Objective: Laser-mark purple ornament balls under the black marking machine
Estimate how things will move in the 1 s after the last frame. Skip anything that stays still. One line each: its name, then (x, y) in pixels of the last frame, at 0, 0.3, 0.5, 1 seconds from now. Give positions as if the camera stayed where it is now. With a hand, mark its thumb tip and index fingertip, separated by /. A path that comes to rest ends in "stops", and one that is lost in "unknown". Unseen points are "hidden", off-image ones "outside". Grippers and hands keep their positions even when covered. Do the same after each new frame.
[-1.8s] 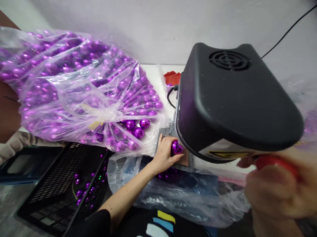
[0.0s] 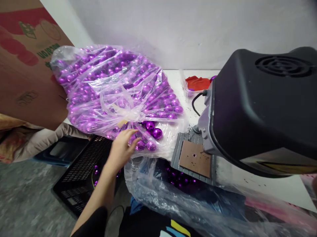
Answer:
purple ornament ball: (157, 134) (163, 131) (170, 138) (193, 150)
left hand: (139, 138)/(138, 131) (166, 134)/(165, 127) (167, 134)/(172, 129) (195, 157)/(191, 140)

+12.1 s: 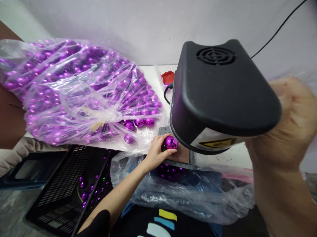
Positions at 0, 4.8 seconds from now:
purple ornament ball: (150, 121) (167, 144)
right hand: (280, 82)/(245, 99) (256, 97)/(249, 109)

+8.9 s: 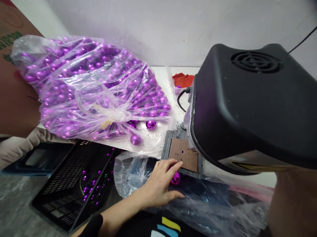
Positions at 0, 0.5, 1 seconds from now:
purple ornament ball: (151, 124) (154, 125) (173, 150)
left hand: (181, 195)/(183, 165) (157, 127)/(155, 121) (170, 146)/(173, 142)

